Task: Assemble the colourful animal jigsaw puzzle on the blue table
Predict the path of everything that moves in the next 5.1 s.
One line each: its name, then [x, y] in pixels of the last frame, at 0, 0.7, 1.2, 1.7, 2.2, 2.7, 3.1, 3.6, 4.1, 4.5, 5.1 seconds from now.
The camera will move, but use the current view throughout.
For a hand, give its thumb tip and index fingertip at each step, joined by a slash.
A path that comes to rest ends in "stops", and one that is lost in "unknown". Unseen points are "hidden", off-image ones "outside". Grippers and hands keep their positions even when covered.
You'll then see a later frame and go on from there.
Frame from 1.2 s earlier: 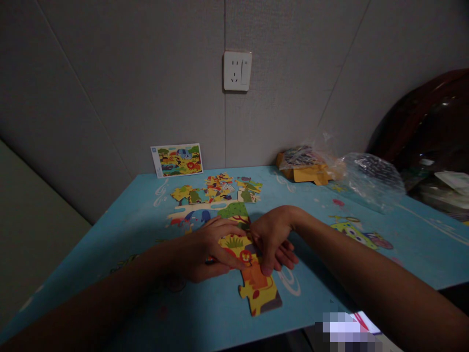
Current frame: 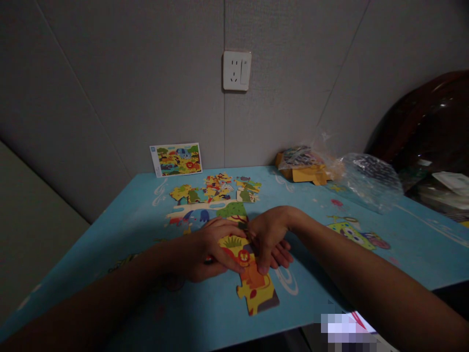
orange lion corner puzzle piece: [258, 290] [267, 294] stops
green and white treetop puzzle piece: [245, 196] [245, 196] [241, 195] [241, 194] [243, 194] [221, 197] [194, 185] [182, 190] hidden hidden hidden
green and yellow foliage puzzle piece: hidden hidden hidden hidden hidden hidden [248, 191] [248, 191] [225, 198] [191, 193] [193, 195]
left hand: [228, 266]/[243, 277] [219, 234]/[231, 227] [205, 214]/[210, 209] [205, 213]/[208, 205] [206, 214]/[210, 206] [216, 228]/[224, 195] [206, 207]/[200, 181] [201, 207]/[188, 190] [212, 225]/[219, 191] [199, 204]/[186, 184] [199, 206]/[193, 182]
right hand: [263, 287]/[278, 268] [238, 221]/[256, 222] [241, 198]/[244, 194] [240, 203]/[245, 194] [240, 202]/[245, 188] [228, 192]/[225, 201] [248, 195]/[249, 188] [252, 192]/[252, 185] [230, 204]/[229, 185] [248, 201]/[244, 181] [254, 181]/[253, 178]

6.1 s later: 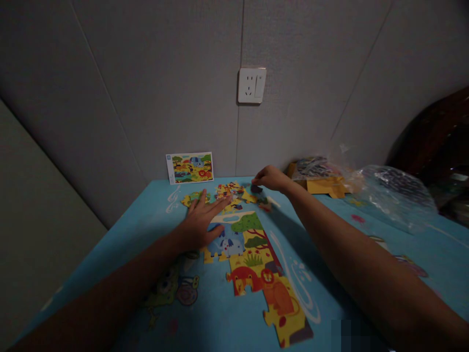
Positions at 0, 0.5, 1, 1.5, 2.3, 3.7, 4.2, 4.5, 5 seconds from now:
yellow and dark blue puzzle piece: [256, 189] [241, 212] [257, 220] [258, 223] [258, 223] hidden hidden hidden hidden
yellow spotted puzzle piece: hidden hidden hidden hidden [225, 195] [226, 193] [253, 214] [261, 221] [261, 222]
left hand: [220, 226]/[229, 197] [222, 232]/[235, 207] [216, 219]/[220, 198] [217, 220]/[216, 206] [211, 214]/[210, 193] [214, 206]/[212, 191] [212, 203]/[216, 198] [211, 208]/[213, 197] [215, 215]/[216, 203]
right hand: [253, 183]/[255, 187] [232, 197]/[233, 202] [255, 212]/[259, 207] [234, 210]/[238, 203] [260, 214]/[268, 212] [231, 199]/[233, 201] [247, 206]/[251, 206] [259, 213]/[259, 209] [239, 196]/[234, 191]

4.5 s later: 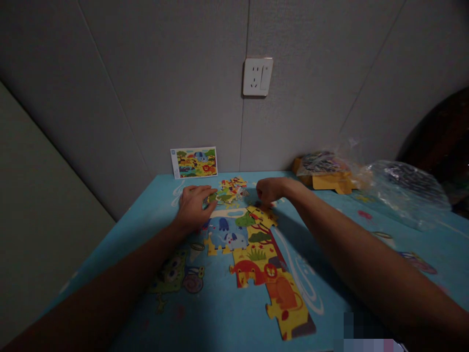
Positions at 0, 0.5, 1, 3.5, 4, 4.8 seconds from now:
lion paws and grass puzzle piece: hidden hidden [231, 184] hidden [238, 207] [241, 205]
left hand: [215, 202]/[217, 192] [219, 209]/[219, 197] [215, 206]/[211, 196] [222, 214]/[227, 205] [219, 216]/[236, 192] [232, 213]/[232, 191]
right hand: [262, 207]/[263, 204] [243, 191]/[238, 186] [252, 192]/[249, 185] unknown

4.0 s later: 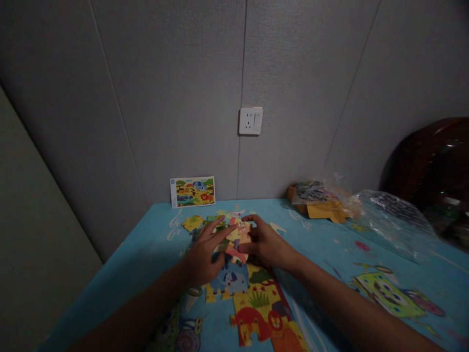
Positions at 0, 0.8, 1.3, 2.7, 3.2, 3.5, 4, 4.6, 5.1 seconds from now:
lion paws and grass puzzle piece: [238, 242] [241, 239] [237, 260] outside outside outside outside outside outside
left hand: [218, 252]/[235, 225] [232, 248]/[231, 225] [227, 247]/[234, 238] outside/[255, 278] outside/[259, 283] outside/[260, 292] outside/[259, 300] outside/[260, 299] outside/[259, 297]
right hand: [238, 250]/[242, 226] [240, 241]/[252, 237] [242, 255]/[244, 251] [261, 343]/[277, 340] outside/[279, 346] outside/[277, 341] outside/[276, 340] outside/[275, 337] outside/[275, 337]

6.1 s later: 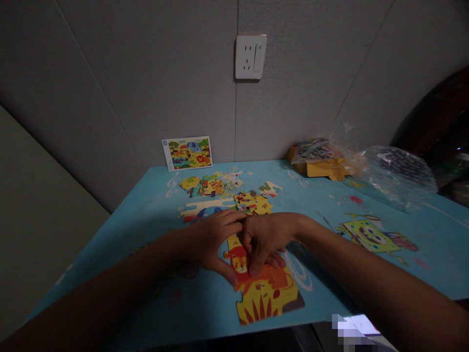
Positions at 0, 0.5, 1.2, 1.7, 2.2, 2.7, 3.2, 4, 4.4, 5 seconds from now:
left hand: [234, 293]/[250, 242] [233, 293]/[249, 242] [233, 293]/[249, 242] [238, 300]/[254, 240] [253, 321]/[260, 232] [226, 275]/[248, 235] [232, 235]/[244, 232] [232, 248]/[252, 243] [230, 247]/[251, 244] [211, 197]/[211, 186]
right hand: [248, 286]/[263, 266] [248, 289]/[263, 267] [247, 289]/[264, 268] [249, 293]/[268, 274] [250, 295]/[268, 280] [250, 288]/[271, 271] [239, 208]/[242, 208] [231, 197]/[254, 213] [232, 197]/[253, 213] [242, 186]/[247, 206]

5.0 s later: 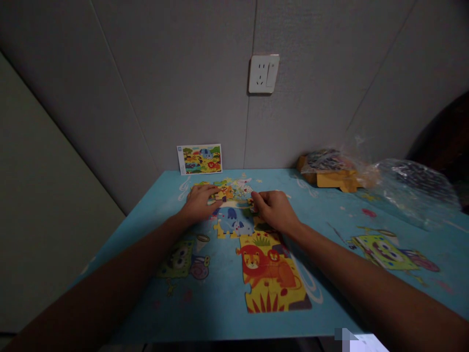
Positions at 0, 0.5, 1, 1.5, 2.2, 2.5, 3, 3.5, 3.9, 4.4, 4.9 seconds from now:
orange and red animal puzzle piece: [224, 193] [235, 192] [254, 203] [255, 204] [254, 203] [254, 203] [253, 204] [253, 205] hidden hidden hidden
purple hippo puzzle piece: hidden hidden hidden hidden hidden [209, 192] [208, 188] [210, 181] [237, 199] [238, 196] [234, 200]
left hand: [221, 201]/[221, 191] [228, 201]/[227, 182] [219, 199]/[216, 189] [216, 198]/[215, 192] [215, 196]/[213, 191] [213, 194]/[214, 190] [205, 185]/[205, 180] [203, 179]/[205, 176] [229, 200]/[237, 193] [232, 206]/[233, 184] [236, 212]/[233, 189]
right hand: [252, 192]/[256, 212] [248, 194]/[250, 204] [264, 198]/[267, 205] [262, 195]/[263, 200] [258, 195]/[260, 201] [257, 196]/[259, 203] [256, 197]/[258, 204] [250, 195]/[254, 203] [245, 200]/[246, 202] [247, 197]/[251, 203] [243, 198]/[248, 208]

